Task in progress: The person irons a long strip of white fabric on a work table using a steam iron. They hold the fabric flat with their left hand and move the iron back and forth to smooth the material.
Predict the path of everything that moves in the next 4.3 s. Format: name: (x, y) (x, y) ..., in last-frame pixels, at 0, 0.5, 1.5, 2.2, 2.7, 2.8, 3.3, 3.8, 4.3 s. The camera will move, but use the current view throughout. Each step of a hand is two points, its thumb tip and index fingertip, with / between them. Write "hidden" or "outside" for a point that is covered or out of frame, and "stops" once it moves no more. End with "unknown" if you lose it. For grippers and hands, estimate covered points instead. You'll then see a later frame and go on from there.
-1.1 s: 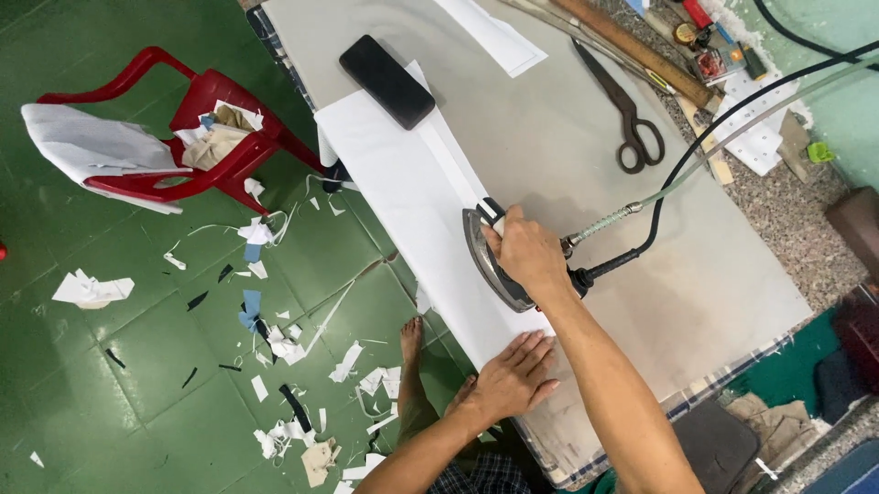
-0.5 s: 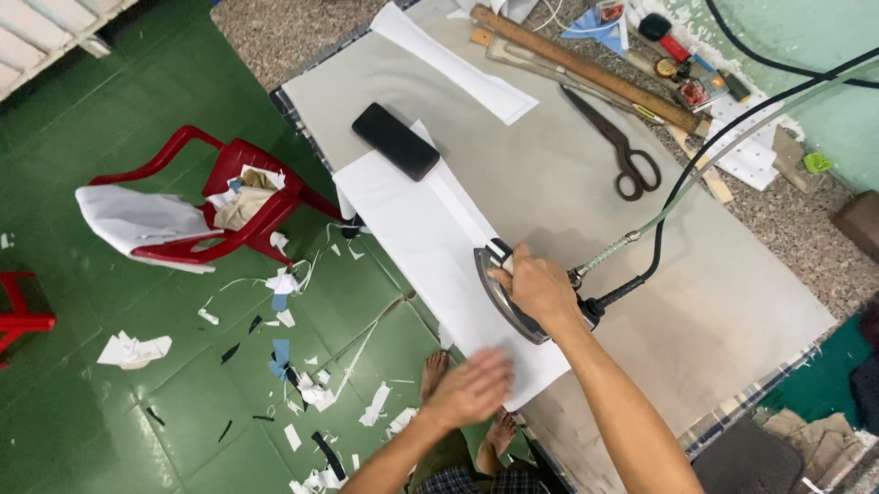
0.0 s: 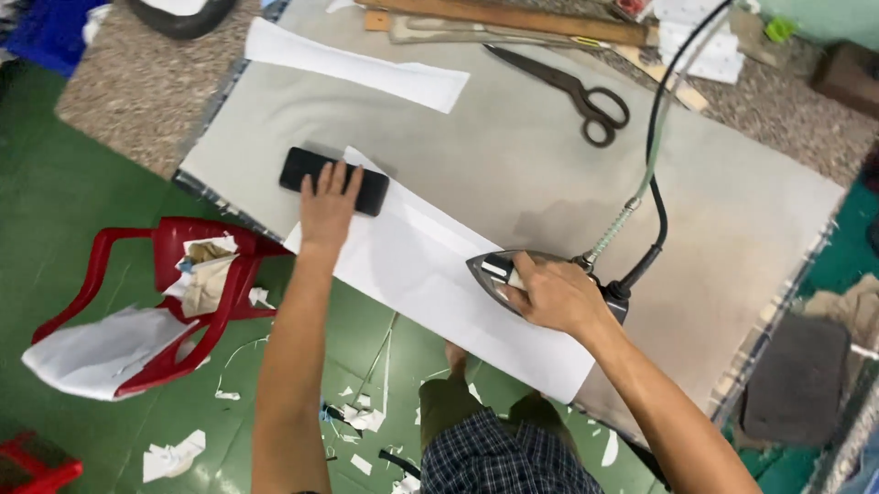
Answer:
steam iron: (533, 284) (535, 281) (577, 313) (576, 312) (579, 323) (578, 323) (525, 285) (447, 236) (446, 235)
black rectangular weight block: (334, 181) (373, 195) (447, 234) (378, 208) (381, 397) (385, 434) (558, 418) (550, 319) (542, 322)
left hand: (341, 211)/(360, 170) (373, 225)/(404, 183) (438, 262)/(467, 219) (391, 226)/(389, 182) (353, 371)/(372, 360) (351, 403)/(380, 387) (563, 424)/(562, 369) (577, 342)/(598, 315) (590, 350)/(596, 310)
right hand: (505, 291)/(522, 276) (509, 286)/(519, 261) (547, 307)/(573, 300) (547, 308)/(572, 300) (556, 309)/(575, 299) (554, 311)/(575, 301) (491, 272)/(521, 263) (416, 220)/(446, 212) (414, 223)/(444, 211)

